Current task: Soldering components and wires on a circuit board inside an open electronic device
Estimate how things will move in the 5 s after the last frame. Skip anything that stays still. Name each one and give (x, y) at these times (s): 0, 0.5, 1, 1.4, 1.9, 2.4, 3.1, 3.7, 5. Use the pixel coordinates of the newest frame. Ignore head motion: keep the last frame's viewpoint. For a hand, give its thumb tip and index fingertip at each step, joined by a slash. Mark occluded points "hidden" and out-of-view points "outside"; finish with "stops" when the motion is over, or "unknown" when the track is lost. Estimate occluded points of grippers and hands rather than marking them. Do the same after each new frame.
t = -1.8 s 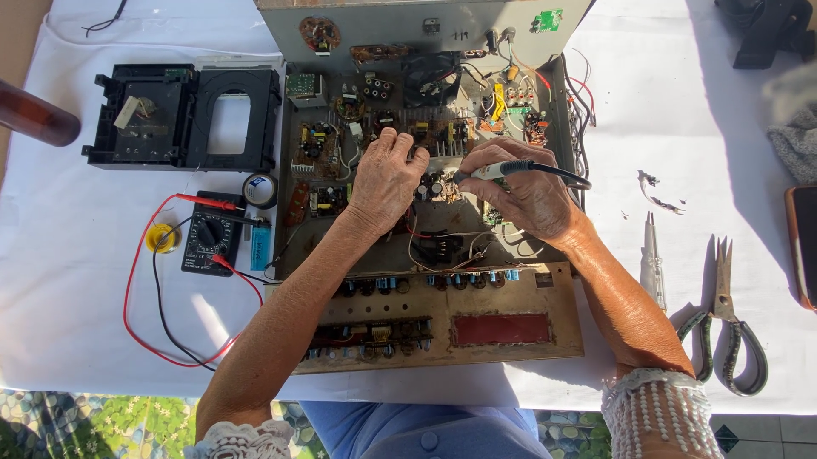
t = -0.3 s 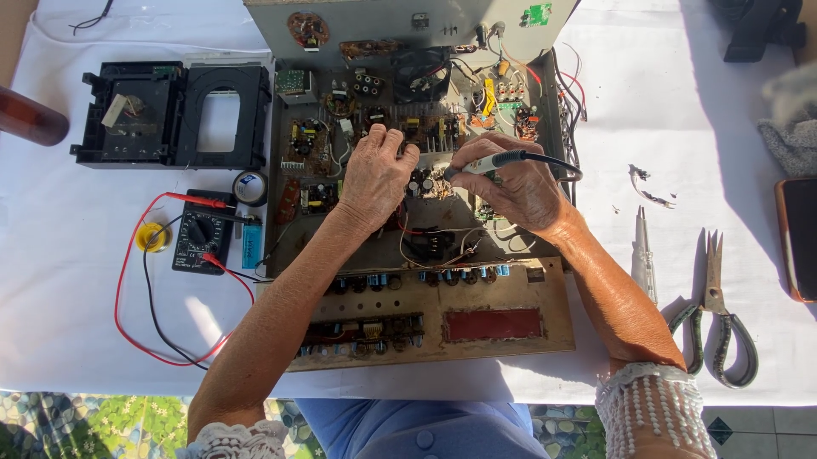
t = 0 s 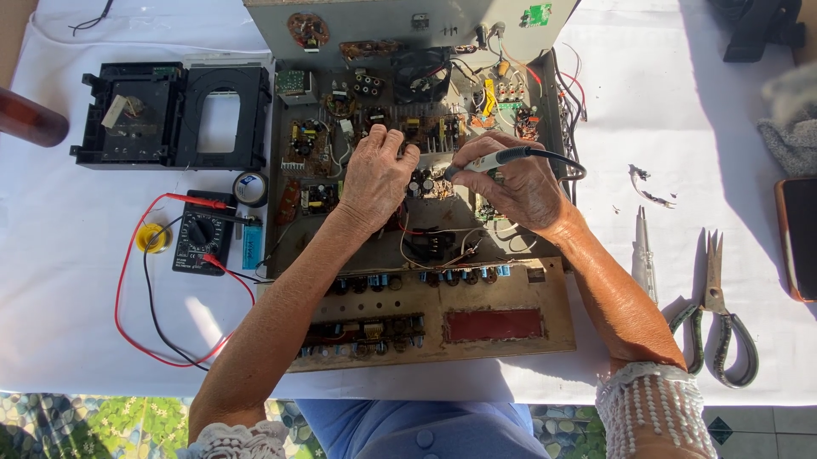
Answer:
white and black soldering iron: (488, 162) (490, 157) (498, 147) (490, 151) (504, 147) (501, 146) (482, 182) (501, 166) (482, 182)
right hand: (448, 173)/(451, 160) (450, 167)/(455, 157) (462, 153)/(469, 145) (454, 156)/(458, 147) (464, 155)/(468, 144) (463, 155)/(466, 143) (448, 187)/(446, 176) (463, 178)/(464, 163) (449, 191)/(450, 180)

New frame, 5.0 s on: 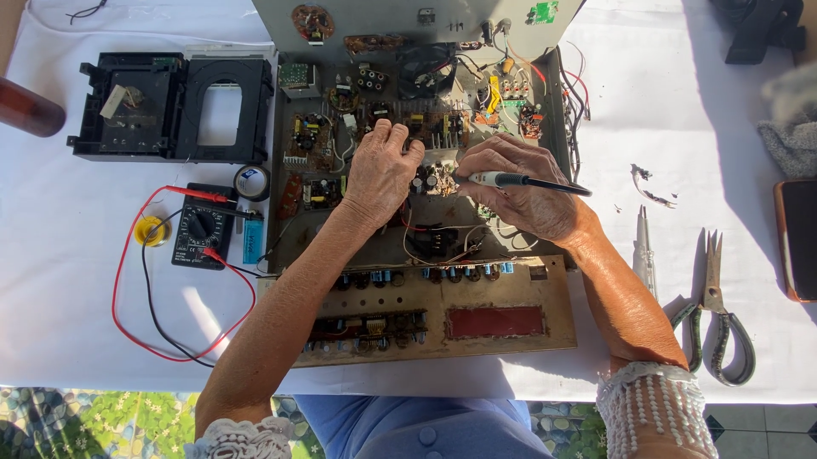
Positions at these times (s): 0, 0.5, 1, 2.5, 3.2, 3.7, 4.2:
white and black soldering iron: (489, 179) (497, 177) (477, 190) (432, 159) (422, 141) (410, 148) (407, 150)
left hand: (407, 157)/(413, 148) (407, 157)/(416, 144) (398, 158)/(414, 143) (400, 163)/(410, 144) (406, 152)/(409, 145) (392, 153)/(396, 141) (391, 156)/(388, 153)
right hand: (456, 188)/(457, 176) (456, 187)/(460, 174) (440, 204)/(444, 189) (412, 171)/(427, 162) (405, 174)/(413, 168) (400, 177)/(409, 170) (398, 179)/(405, 175)

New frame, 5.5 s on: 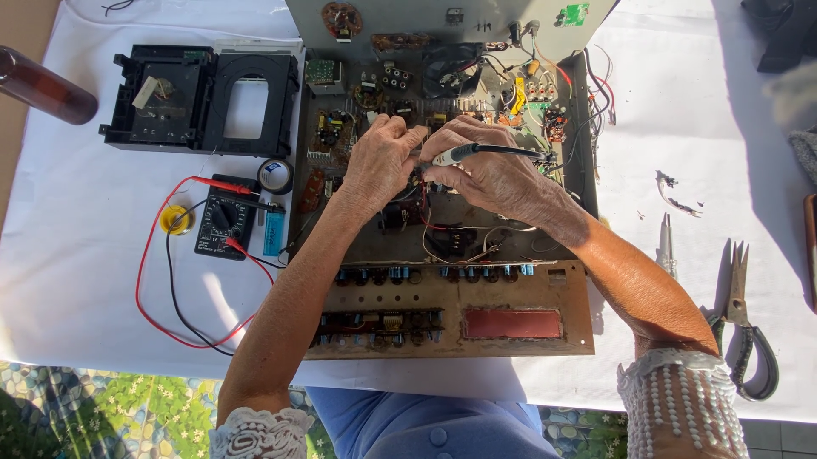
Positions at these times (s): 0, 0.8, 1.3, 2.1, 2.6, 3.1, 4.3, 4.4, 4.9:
white and black soldering iron: (448, 157) (451, 153) (496, 168) (507, 194) (562, 170) (575, 164) (562, 170) stops
left hand: (420, 154)/(412, 149) (415, 157)/(420, 134) (419, 155)/(419, 139) stops
right hand: (420, 173)/(423, 164) (423, 170)/(425, 159) (460, 184)/(459, 169) (472, 199)/(471, 192) (518, 173)/(524, 162) (535, 162)/(539, 160) (518, 168)/(524, 166) stops

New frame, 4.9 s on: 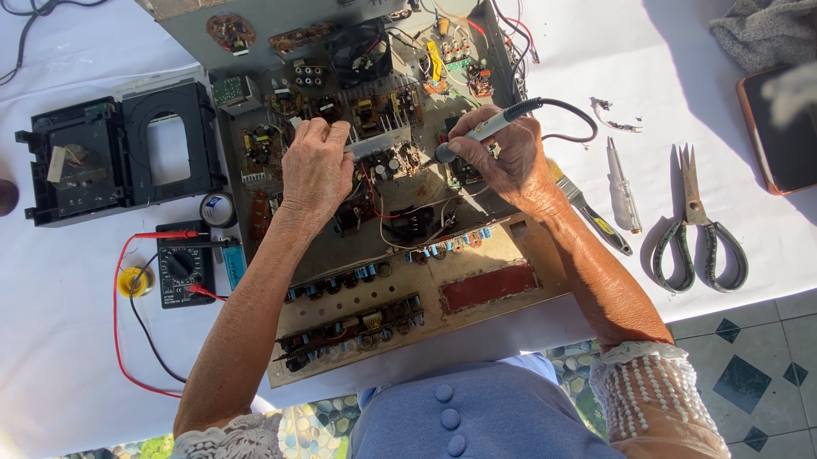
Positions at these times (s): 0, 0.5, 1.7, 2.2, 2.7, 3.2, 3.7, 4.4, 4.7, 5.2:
white and black soldering iron: (486, 129) (490, 130) (489, 131) (464, 101) (472, 96) (505, 73) (479, 87) (520, 69) (555, 42) (521, 67)
left hand: (348, 154)/(343, 134) (348, 154)/(344, 134) (348, 154)/(343, 133) (369, 158)/(356, 108) (388, 142)/(382, 120) (385, 137)/(389, 124) (390, 147)/(387, 117) (381, 147)/(380, 118) (385, 144)/(380, 114) (390, 144)/(383, 119)
right hand: (445, 139)/(448, 134) (447, 138)/(453, 134) (449, 141)/(450, 135) (433, 127)/(436, 126) (437, 124)/(439, 117) (461, 95)/(462, 88) (448, 100)/(448, 96) (477, 88)/(477, 81) (515, 57)/(512, 64) (484, 83)/(485, 79)

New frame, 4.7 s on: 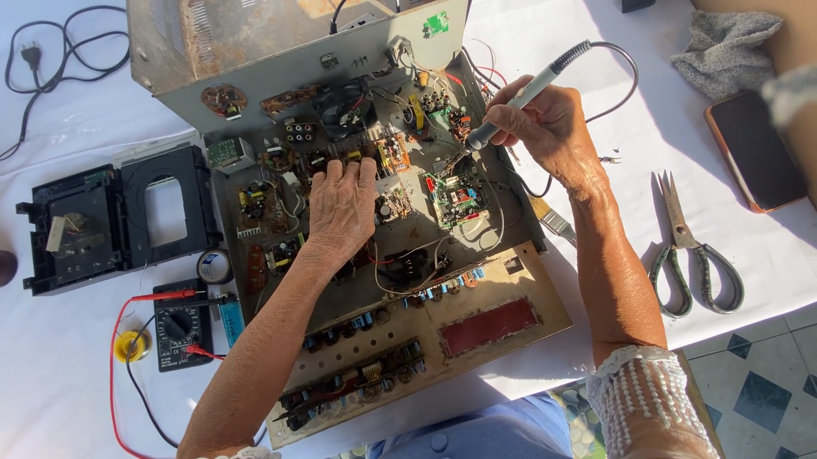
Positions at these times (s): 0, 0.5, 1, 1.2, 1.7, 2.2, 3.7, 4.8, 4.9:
white and black soldering iron: (526, 96) (497, 119) (487, 127) (481, 138) (543, 102) (552, 100) (504, 127) (497, 129) (495, 130)
left hand: (376, 191)/(369, 164) (380, 191)/(372, 168) (378, 193)/(369, 162) (376, 192)/(369, 161) (384, 192)/(377, 143) (435, 175)/(442, 156) (433, 174)/(437, 165) stops
right hand: (490, 110)/(488, 115) (463, 135)/(465, 131) (455, 150)/(453, 145) (453, 159)/(451, 154) (504, 118)/(503, 124) (514, 116)/(515, 126) (476, 156)/(477, 149) (461, 166)/(460, 152) (460, 166)/(460, 153)

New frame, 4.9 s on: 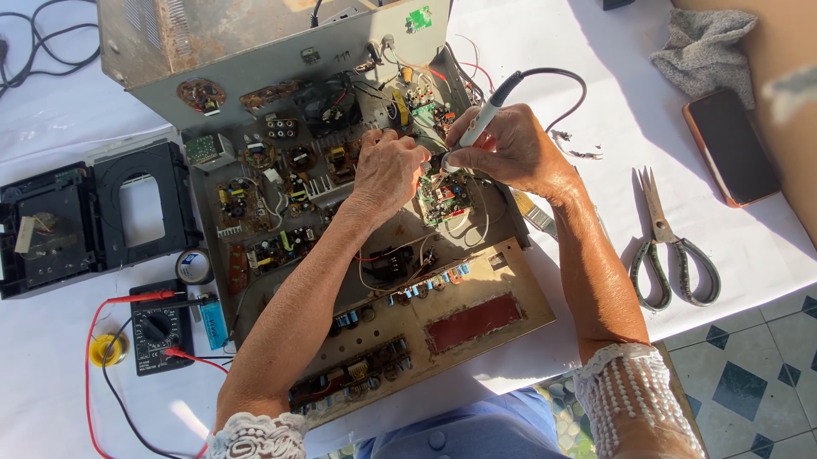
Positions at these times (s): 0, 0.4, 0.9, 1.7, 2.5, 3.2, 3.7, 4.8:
white and black soldering iron: (477, 125) (479, 120) (475, 127) (472, 118) (461, 162) (506, 180) (507, 173) (481, 148)
right hand: (443, 162)/(442, 148) (444, 157)/(443, 142) (441, 161)/(440, 146) (442, 152)/(443, 136) (436, 194)/(430, 184) (469, 211)/(469, 189) (464, 196)/(473, 177) (441, 176)/(460, 163)

